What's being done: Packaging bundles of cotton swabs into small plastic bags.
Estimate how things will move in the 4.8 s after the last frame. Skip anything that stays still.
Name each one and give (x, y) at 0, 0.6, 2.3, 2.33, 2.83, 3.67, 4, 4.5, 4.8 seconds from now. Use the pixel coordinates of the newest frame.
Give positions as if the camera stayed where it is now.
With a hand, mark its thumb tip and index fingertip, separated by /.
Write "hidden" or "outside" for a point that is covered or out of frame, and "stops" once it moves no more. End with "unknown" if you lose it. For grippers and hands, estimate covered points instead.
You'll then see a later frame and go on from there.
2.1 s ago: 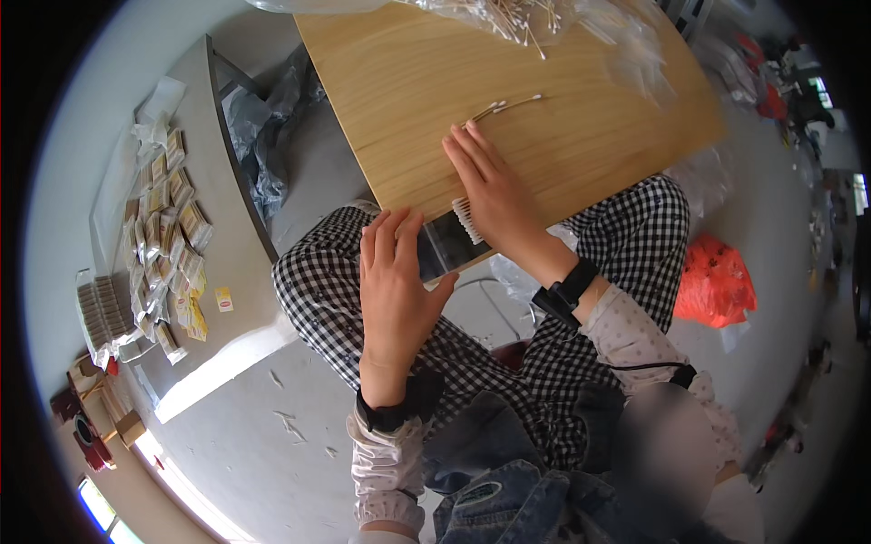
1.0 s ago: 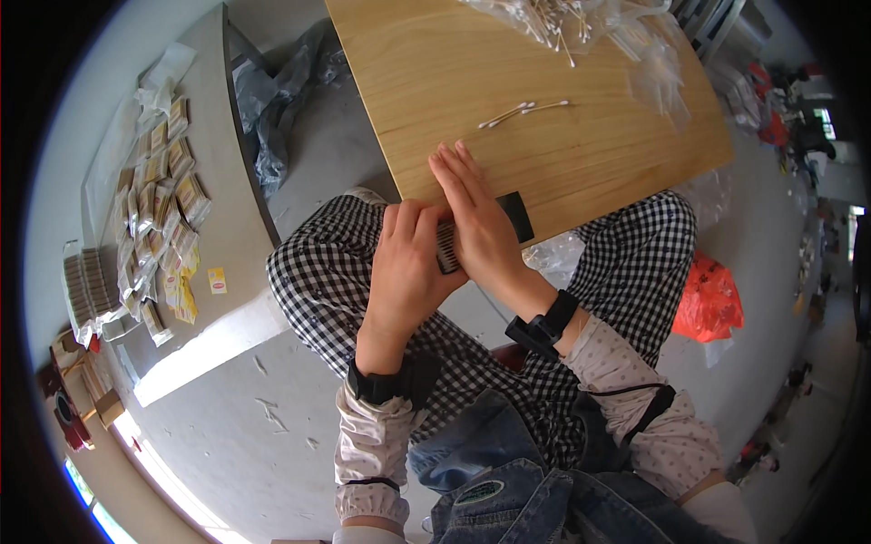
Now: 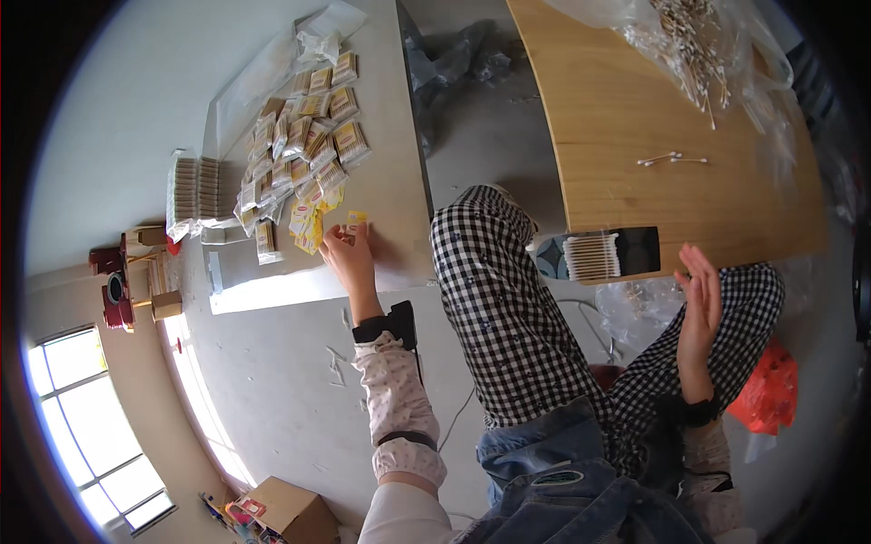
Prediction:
yellow paper label: (357, 222) (375, 242) (628, 260) (628, 260) (627, 260) (611, 250) (595, 252) (592, 255) (587, 254)
left hand: (359, 225)/(340, 228) (377, 251)/(357, 242) (559, 239)/(551, 235) (556, 238)/(550, 238) (551, 229)/(556, 246) stops
right hand: (699, 278)/(694, 248) (648, 307)/(647, 277) (634, 250)/(639, 252) (634, 250)/(639, 252) (635, 250)/(641, 250) (617, 245)/(628, 248) (604, 246)/(614, 249) (603, 251)/(613, 256) (598, 252)/(607, 256)

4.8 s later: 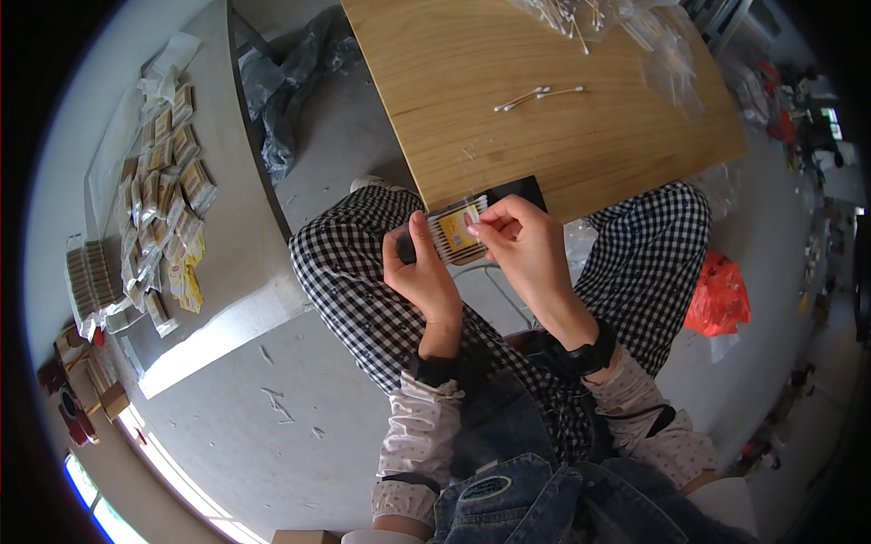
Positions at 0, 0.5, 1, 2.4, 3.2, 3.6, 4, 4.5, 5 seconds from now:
bunch of loose cotton swabs: hidden hidden hidden hidden (549, 37) (503, 80) (502, 93) (530, 99) (500, 109)
few loose cotton swabs: (539, 95) (539, 95) (539, 95) (555, 105) (552, 116) (554, 115) (554, 112) (551, 105) (548, 99)
left hand: (414, 214)/(425, 233) (412, 215)/(423, 234) (407, 218)/(421, 233) (546, 21)/(527, 2) (554, 38)/(564, 34) (490, 90)/(514, 72) (468, 80)/(480, 51) (523, 97)/(529, 80) (497, 131)/(458, 76)
right hand: (472, 222)/(484, 224) (544, 186)/(510, 157) (508, 209)/(489, 166) (557, 118)/(555, 109) (549, 121)/(549, 118) (555, 132)/(552, 130) (556, 121)/(557, 116) (557, 95)/(542, 72) (556, 102)/(549, 93)

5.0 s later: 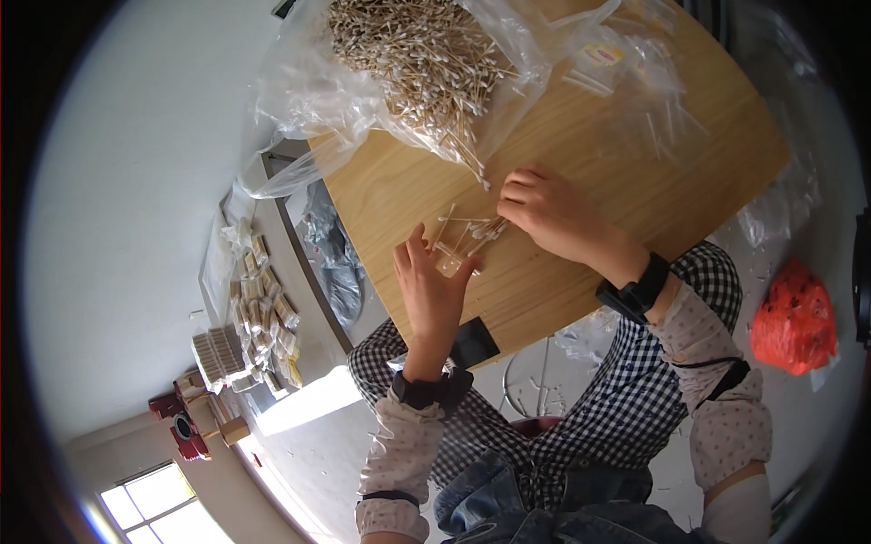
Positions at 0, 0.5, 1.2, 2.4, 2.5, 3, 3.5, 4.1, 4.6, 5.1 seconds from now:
bunch of loose cotton swabs: (468, 241) (473, 237) (484, 232) (496, 246) (497, 237) (498, 254) (496, 247) (502, 267) (482, 273) (477, 274)
left hand: (475, 259)/(422, 224) (447, 254)/(433, 233) (460, 234)/(454, 219) (491, 254)/(463, 220) (521, 251)/(469, 214) (539, 272)/(479, 227) (538, 269)/(477, 218) (541, 285)/(490, 226) (410, 287)/(411, 244) (433, 291)/(410, 247)
right hand: (517, 217)/(508, 210) (524, 215)/(526, 214) (532, 214)/(532, 214) (510, 230)/(504, 225) (515, 211)/(511, 204) (525, 201)/(521, 194) (529, 235)/(522, 215) (504, 238)/(488, 217) (516, 225)/(499, 200) (501, 258)/(487, 230)

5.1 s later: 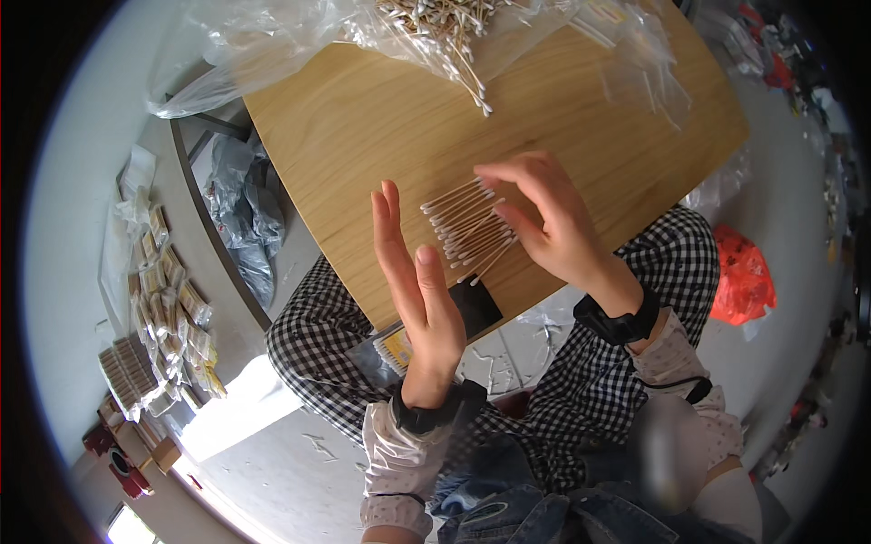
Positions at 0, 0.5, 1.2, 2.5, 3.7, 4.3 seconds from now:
left hand: (429, 246)/(379, 190) (434, 295)/(369, 220) (477, 266)/(429, 206) (542, 268)/(465, 201) unknown
right hand: (501, 204)/(489, 166) (504, 218)/(485, 208) (525, 202)/(523, 177) (521, 225)/(514, 199) (542, 246)/(543, 241) (532, 247)/(533, 239)

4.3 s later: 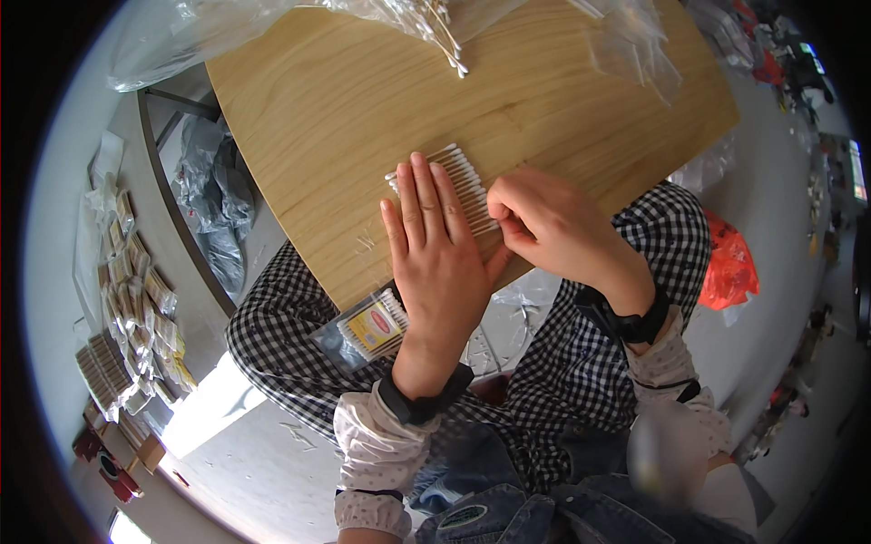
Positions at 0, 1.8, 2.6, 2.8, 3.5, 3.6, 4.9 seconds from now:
right hand: (507, 219)/(509, 209) (510, 212)/(512, 201) (506, 204)/(506, 196) (487, 216)/(481, 206) (581, 252)/(576, 243) (583, 267)/(577, 261) (511, 188)/(504, 184)

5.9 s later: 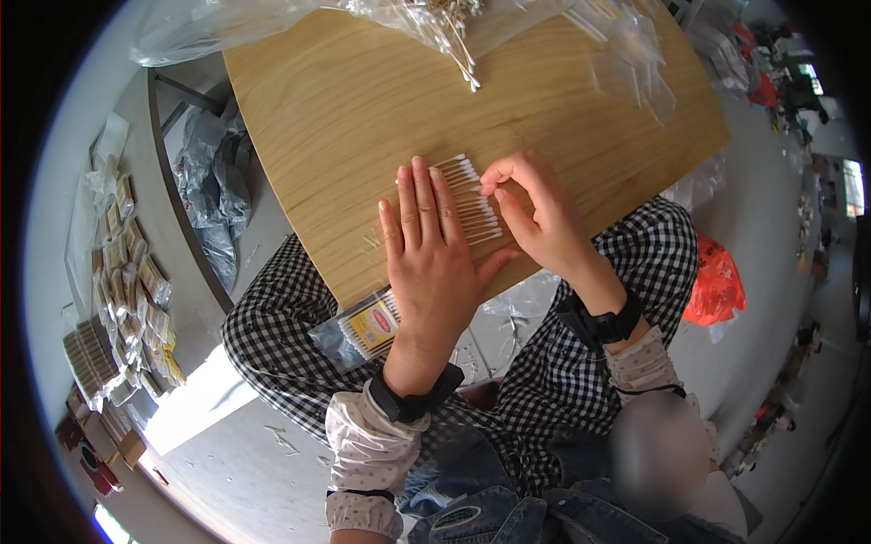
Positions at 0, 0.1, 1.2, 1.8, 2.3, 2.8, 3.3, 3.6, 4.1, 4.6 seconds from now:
bunch of loose cotton swabs: hidden (458, 205) hidden (462, 217) (458, 234) (462, 238) (465, 241) (456, 233) (455, 238) (442, 247)
pair of cotton swabs: hidden hidden (452, 166) (449, 165) (469, 156) stops
single cotton swab: hidden hidden hidden hidden hidden hidden (464, 224) (519, 213) hidden hidden
right hand: (502, 188)/(493, 177) (500, 175)/(490, 164) (502, 173)/(488, 157) (478, 161)/(473, 153) (505, 174)/(507, 166) (484, 208)/(480, 196) (481, 227)/(473, 208) (555, 217)/(560, 211) (551, 213)/(545, 187) (448, 203)/(458, 198)

